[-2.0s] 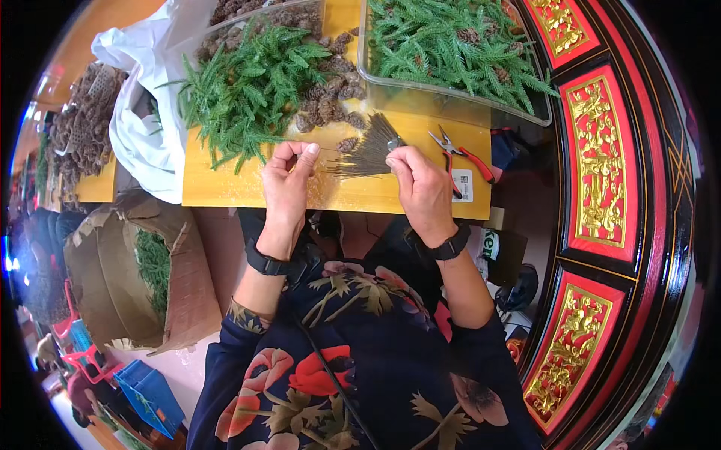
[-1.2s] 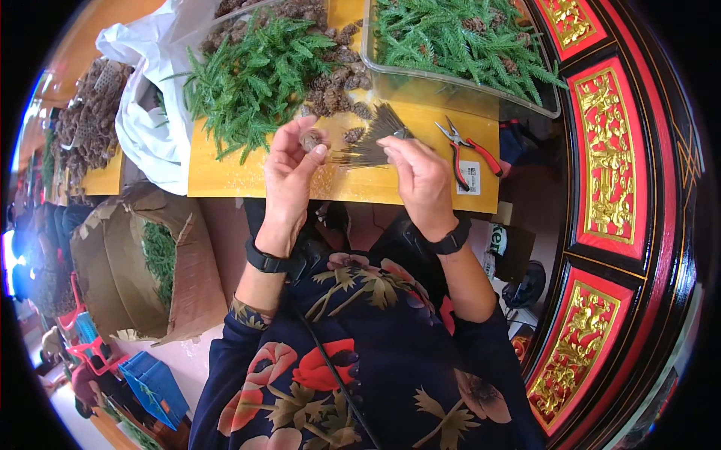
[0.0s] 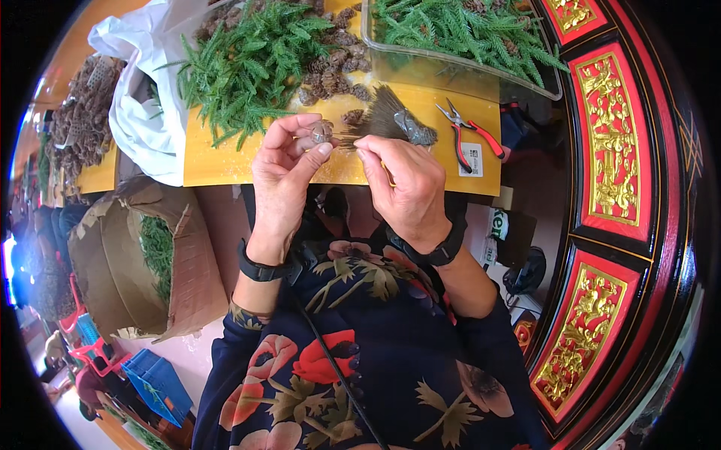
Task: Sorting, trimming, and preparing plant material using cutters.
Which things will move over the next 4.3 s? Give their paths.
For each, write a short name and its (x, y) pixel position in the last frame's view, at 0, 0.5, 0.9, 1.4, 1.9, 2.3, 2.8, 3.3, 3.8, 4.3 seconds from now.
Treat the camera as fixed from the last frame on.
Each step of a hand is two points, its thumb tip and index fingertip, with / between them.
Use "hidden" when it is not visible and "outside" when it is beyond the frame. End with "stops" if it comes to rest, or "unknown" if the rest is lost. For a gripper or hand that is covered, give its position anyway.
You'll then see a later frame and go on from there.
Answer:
small brown pine cone: (321, 133) (337, 139) (328, 147) (333, 156) (354, 175) (345, 173) (339, 175) hidden hidden hidden
thin brown wire: (344, 145) (337, 142) (322, 142) (326, 144) hidden hidden hidden hidden hidden hidden
left hand: (328, 150)/(318, 117) (339, 157)/(333, 128) (302, 137)/(323, 130) (311, 142)/(334, 141) (350, 152)/(371, 153) (337, 150)/(362, 159) (347, 154)/(359, 162) (345, 161)/(338, 143) (311, 181)/(300, 153) (328, 166)/(340, 175)
right hand: (366, 153)/(365, 145) (358, 150)/(359, 143) (354, 154)/(354, 150) (371, 138)/(368, 134) (382, 154)/(383, 156) (377, 144)/(379, 147) (374, 146)/(373, 147) (362, 149)/(362, 149) (324, 175)/(313, 168) (345, 160)/(340, 160)

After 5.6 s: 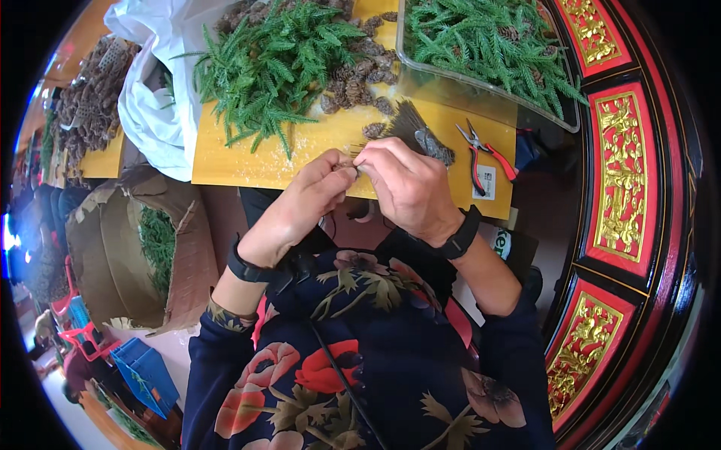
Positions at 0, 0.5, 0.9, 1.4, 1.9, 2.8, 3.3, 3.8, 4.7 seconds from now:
small brown pine cone: (347, 169) (342, 166) (346, 171) (352, 178) (394, 170) (414, 206) (416, 207) (426, 203) (424, 210)
thin brown wire: hidden (358, 159) (358, 165) (358, 172) hidden hidden hidden hidden (435, 184)
left hand: (353, 172)/(354, 176) (347, 169)/(344, 164) (351, 179)/(353, 182) (356, 186)/(349, 176) (317, 152)/(299, 132) (297, 30)/(302, 25) (295, 29)/(297, 27) (263, 12)/(260, 7) (316, 104)/(321, 99)
right hand: (371, 169)/(367, 162) (379, 158)/(372, 144) (375, 173)/(364, 163) (365, 173)/(366, 175) (413, 165)/(406, 165) (435, 203)/(432, 205) (434, 203)/(436, 207) (441, 198)/(442, 200) (440, 196)/(435, 196)

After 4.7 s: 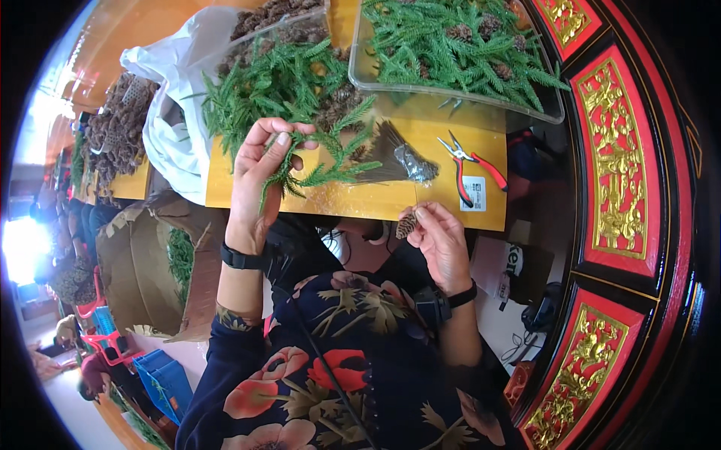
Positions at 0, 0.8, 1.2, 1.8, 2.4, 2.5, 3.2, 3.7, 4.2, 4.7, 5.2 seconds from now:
small brown pine cone: (406, 225) (388, 238) (377, 237) (382, 237) (387, 236) (388, 234) (391, 240) (394, 237) (393, 220) (387, 222) (382, 225)
green fir sprig: (321, 155) (363, 187) (371, 193) (379, 191) (378, 191) (386, 191) (393, 202) (398, 209) (396, 200) (408, 198) (395, 192)
thin brown wire: (416, 199) (397, 217) hidden hidden (393, 215) (393, 214) (394, 219) hidden hidden hidden (393, 208)
left hand: (286, 135)/(289, 129) (333, 169)/(341, 162) (338, 180)/(348, 170) (374, 196)/(383, 199) (356, 190)/(360, 181) (363, 197)/(364, 188) (377, 205)/(374, 201) (379, 205)/(387, 206) (369, 195)/(378, 193) (397, 218)/(397, 203) (384, 211)/(383, 202)
right hand: (422, 210)/(416, 211) (404, 226)/(402, 221) (385, 234)/(389, 225) (384, 232)/(385, 227) (399, 227)/(402, 222) (400, 225)/(401, 221) (398, 225)/(404, 225) (398, 223)/(404, 222) (390, 226)/(400, 213) (394, 225)/(414, 226) (398, 217)/(408, 207)

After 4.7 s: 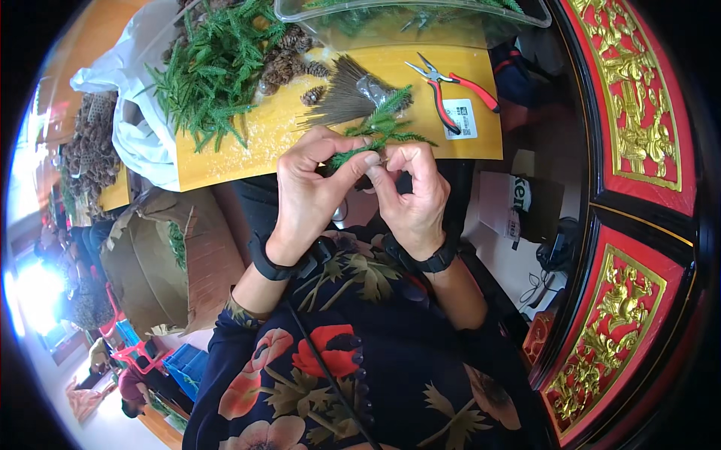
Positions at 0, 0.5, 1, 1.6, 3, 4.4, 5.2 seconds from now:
red-handled pliers: (443, 83) (443, 83) (443, 83) (443, 83) (443, 83) (360, 144) (338, 157)
small brown pine cone: (358, 165) (351, 169) (345, 179) (329, 194) (338, 177) (281, 184) (275, 199)
green fir sprig: (377, 133) (360, 128) (350, 157) (351, 186) (327, 150) (319, 187) (308, 220)
thin brown wire: hidden (361, 146) (345, 143) hidden hidden hidden hidden
left hand: (368, 158)/(365, 140) (352, 152)/(349, 142) (346, 159)/(348, 153) (339, 170)/(340, 174) (324, 156)/(320, 149) (293, 159)/(299, 154) (285, 177)/(298, 175)
right hand: (368, 167)/(391, 164) (369, 156)/(378, 142) (357, 145)/(355, 141) (347, 157)/(336, 153) (341, 144)/(347, 130) (388, 148)/(365, 124) (370, 157)/(336, 137)

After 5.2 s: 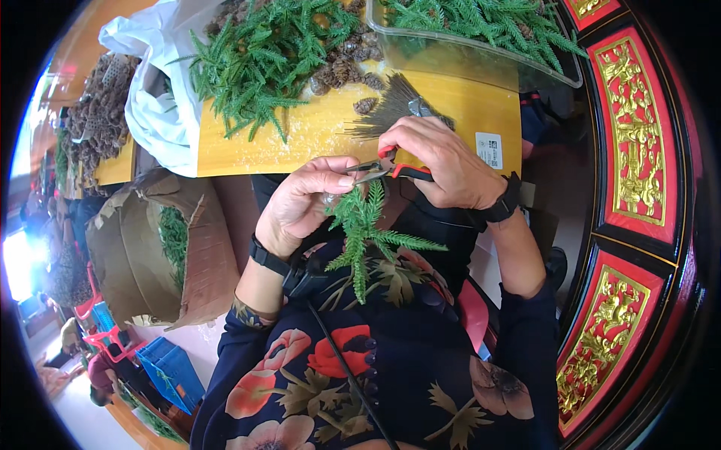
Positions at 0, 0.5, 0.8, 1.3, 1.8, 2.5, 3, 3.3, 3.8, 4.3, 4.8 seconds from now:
red-handled pliers: (390, 169) (383, 160) (386, 156) (390, 169) (393, 160) (394, 156) (390, 164) (388, 163) (379, 161) (382, 163) (377, 148)
green fir sprig: (363, 225) (357, 173) (356, 202) (361, 222) (360, 205) (364, 188) (358, 175) (355, 170) (336, 136) (352, 167) (344, 172)
left hand: (346, 179)/(357, 180) (339, 155)/(342, 152) (337, 166)/(343, 161) (342, 180)/(352, 177) (340, 166)/(346, 162) (345, 159)/(350, 153) (345, 151)/(349, 150) (341, 155)/(342, 150) (340, 154)/(337, 148) (337, 150)/(343, 145) (335, 146)/(342, 139)
right hand: (417, 174)/(391, 150) (413, 187)/(400, 160) (409, 165)/(390, 135) (414, 175)/(399, 155) (412, 172)/(402, 144) (400, 184)/(401, 164) (403, 181)/(418, 178) (400, 182)/(413, 176) (391, 182)/(401, 175) (392, 184)/(405, 178) (395, 168)/(401, 157)

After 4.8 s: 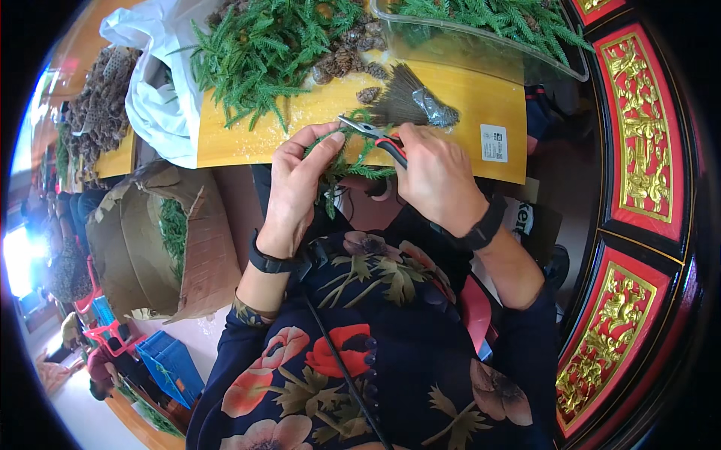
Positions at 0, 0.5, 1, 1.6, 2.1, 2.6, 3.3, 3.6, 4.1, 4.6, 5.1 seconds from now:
red-handled pliers: (380, 137) (361, 120) (363, 129) (365, 133) (371, 135) (377, 139) (388, 153) (397, 144) (495, 20) (505, 125) (496, 121)
small brown pine cone: hidden hidden hidden hidden hidden hidden (334, 154) (342, 145) outside stops
green fir sprig: (346, 161) (334, 150) (334, 146) (339, 150) (342, 153) (345, 161) (358, 171) (366, 127) outside stops
left hand: (337, 134)/(344, 128) (308, 127)/(315, 117) (312, 128)/(318, 114) (320, 133)/(325, 119) (324, 133)/(332, 122) (324, 139)/(334, 126) (338, 163)/(339, 135) (347, 162)/(332, 117) (312, 376)/(383, 254) unknown
right hand: (398, 159)/(404, 147) (393, 133)/(395, 112) (380, 154)/(373, 138) (390, 158)/(379, 138) (393, 156)/(388, 133) (404, 156)/(394, 139) (413, 174)/(405, 152) (419, 165)/(413, 143) (483, 49)/(490, 23) (496, 139)/(506, 119) (485, 131)/(507, 116)

